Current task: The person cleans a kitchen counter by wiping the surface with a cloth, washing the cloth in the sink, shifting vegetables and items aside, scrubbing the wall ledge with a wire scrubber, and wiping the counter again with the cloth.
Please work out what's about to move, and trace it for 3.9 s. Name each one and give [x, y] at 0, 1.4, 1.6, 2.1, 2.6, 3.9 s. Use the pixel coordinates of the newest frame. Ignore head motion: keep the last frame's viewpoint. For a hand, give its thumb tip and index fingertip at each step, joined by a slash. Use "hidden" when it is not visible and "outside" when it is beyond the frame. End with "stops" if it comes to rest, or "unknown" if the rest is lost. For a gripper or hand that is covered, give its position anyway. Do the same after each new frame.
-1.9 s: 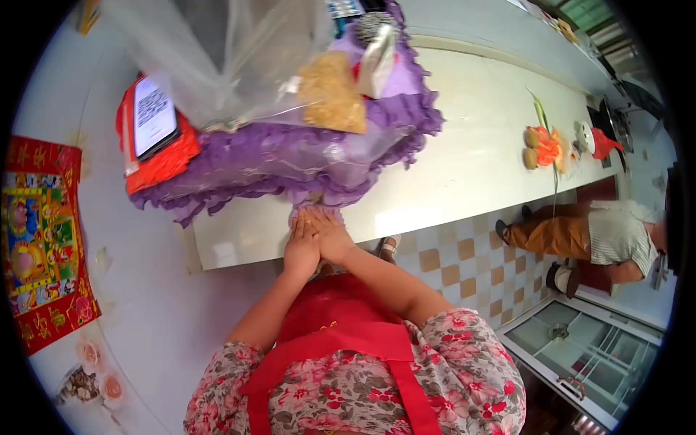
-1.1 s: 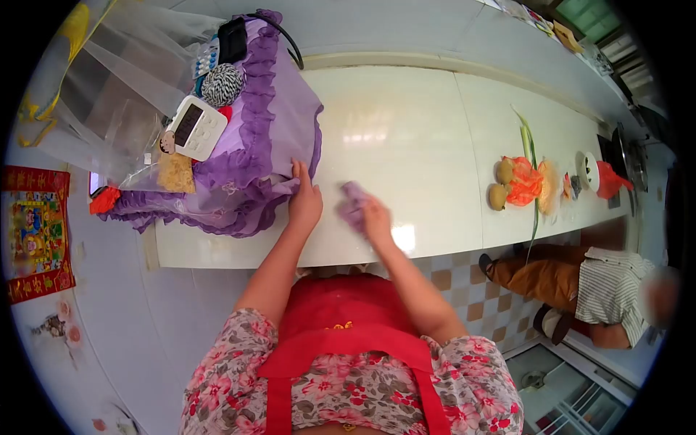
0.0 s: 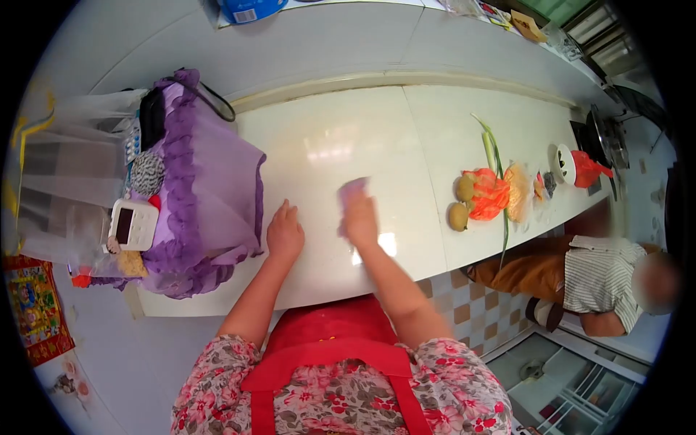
small purple cloth: [352, 197] [290, 178] [280, 222] [417, 211] [353, 242] [292, 281]
left hand: [298, 223]/[296, 206] [260, 244]/[254, 230] [263, 254]/[259, 239] [276, 268]/[274, 247] [289, 288]/[292, 272] [312, 294]/[330, 297]
right hand: [343, 220]/[340, 202] [315, 202]/[291, 186] [307, 230]/[284, 226] [412, 229]/[412, 209] [357, 258]/[354, 240] [311, 286]/[296, 288]

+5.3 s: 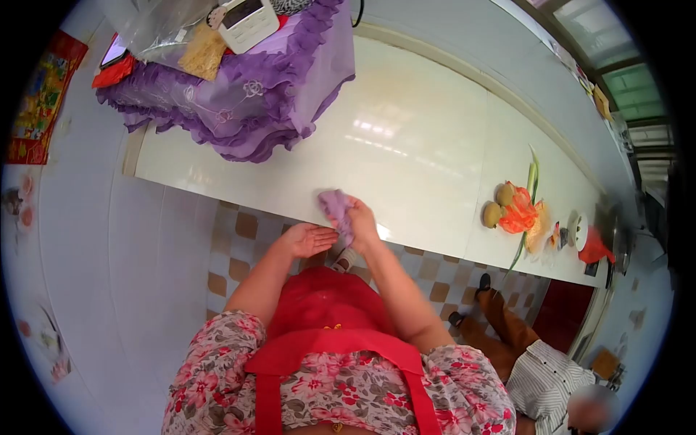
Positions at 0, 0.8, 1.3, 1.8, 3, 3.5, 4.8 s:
small purple cloth: [336, 210] [371, 201] [399, 162] [445, 220] [553, 332] [578, 320] [589, 359]
left hand: [320, 225]/[330, 230] [321, 228]/[334, 234] [342, 236]/[353, 244] [374, 248]/[382, 257] [567, 313]/[565, 321] [588, 304]/[585, 311] [593, 356]/[591, 356]
right hand: [344, 210]/[337, 198] [369, 214]/[366, 198] [398, 170]/[398, 160] [438, 226]/[441, 212] [555, 334]/[560, 328] [578, 322]/[581, 319] [589, 360]/[590, 359]

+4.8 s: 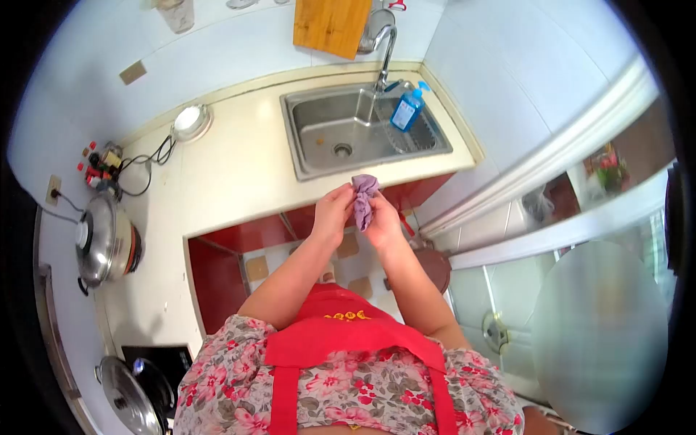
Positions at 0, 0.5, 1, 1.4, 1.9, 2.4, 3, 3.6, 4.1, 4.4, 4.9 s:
small purple cloth: [364, 199] [360, 115] [360, 89] [360, 93] [349, 91] [355, 81] [348, 98] [343, 99] [376, 95] [370, 99] [362, 94]
left hand: [351, 190]/[353, 185] [352, 108]/[352, 107] [352, 78]/[352, 82] [360, 82]/[355, 84] [333, 99]/[324, 103] [349, 77]/[360, 78] [342, 99]/[351, 98] [338, 95]/[345, 99] [360, 94]/[360, 95] [361, 98]/[358, 98] [353, 92]/[352, 92]
right hand: [368, 198]/[362, 181] [370, 110]/[365, 106] [392, 87]/[395, 85] [364, 90]/[363, 94] [347, 83]/[345, 85] [351, 82]/[350, 83] [345, 92]/[344, 96] [345, 87]/[343, 93] [386, 90]/[384, 91] [379, 95]/[376, 95] [375, 88]/[383, 92]

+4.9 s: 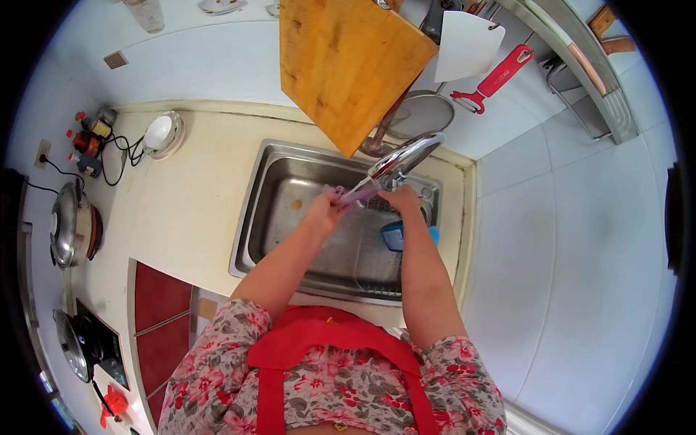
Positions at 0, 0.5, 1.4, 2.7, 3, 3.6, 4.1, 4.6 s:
small purple cloth: [353, 197] [337, 214] [311, 235] [127, 363] [128, 426] outside outside hidden
left hand: [337, 196]/[338, 191] [344, 229]/[341, 223] [313, 242]/[315, 239] [128, 355]/[127, 357] [134, 424]/[134, 425] outside outside unknown
right hand: [378, 193]/[389, 198] [337, 204]/[335, 194] [321, 205]/[320, 216] [140, 327]/[138, 323] [111, 395]/[115, 395] outside outside unknown

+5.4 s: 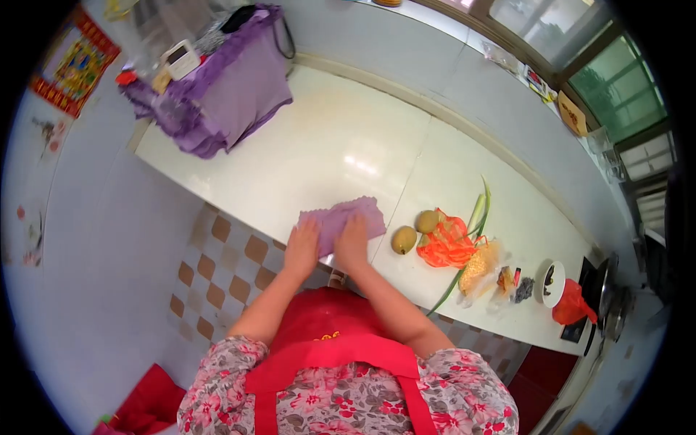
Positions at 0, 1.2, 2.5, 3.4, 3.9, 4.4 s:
clear bag of yellow food: [478, 268] [478, 268] [493, 261] [323, 91] [309, 83] [304, 85]
left hand: [315, 245]/[314, 224] [365, 212]/[376, 194] [516, 245]/[509, 242] [307, 60]/[313, 61] [307, 95]/[302, 77] [415, 221]/[422, 216]
right hand: [339, 230]/[351, 216] [348, 238]/[358, 222] [526, 294]/[524, 294] [345, 58]/[343, 59] [332, 108]/[340, 91] [467, 252]/[469, 249]

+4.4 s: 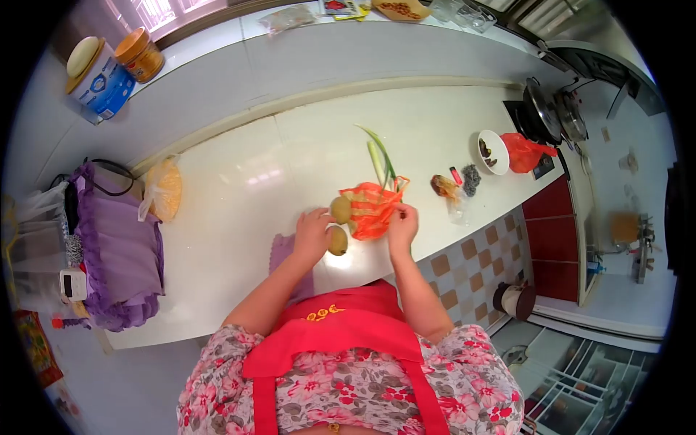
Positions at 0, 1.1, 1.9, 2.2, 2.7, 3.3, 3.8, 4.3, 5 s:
orange striped plastic bag: [372, 209] [374, 207] [227, 221] [174, 206] [170, 173] [183, 174] stops
small clear bag of ginger: [447, 190] [447, 190] [447, 190] [447, 190] [447, 190] [447, 190] [448, 190] [429, 181] [192, 198]
left hand: [328, 228]/[330, 219] [373, 186]/[371, 185] [219, 231]/[211, 221] [165, 214]/[162, 209] [157, 171]/[147, 172] [191, 175]/[173, 164] [260, 191]/[234, 168] [387, 204]/[384, 186] [182, 202]/[179, 199]
right hand: [392, 209]/[392, 204] [394, 190]/[391, 177] [216, 198]/[212, 197] [220, 201]/[221, 190] [245, 203]/[243, 195] [289, 216]/[288, 205] [445, 205]/[451, 199] [437, 185]/[438, 185] [250, 226]/[241, 207]

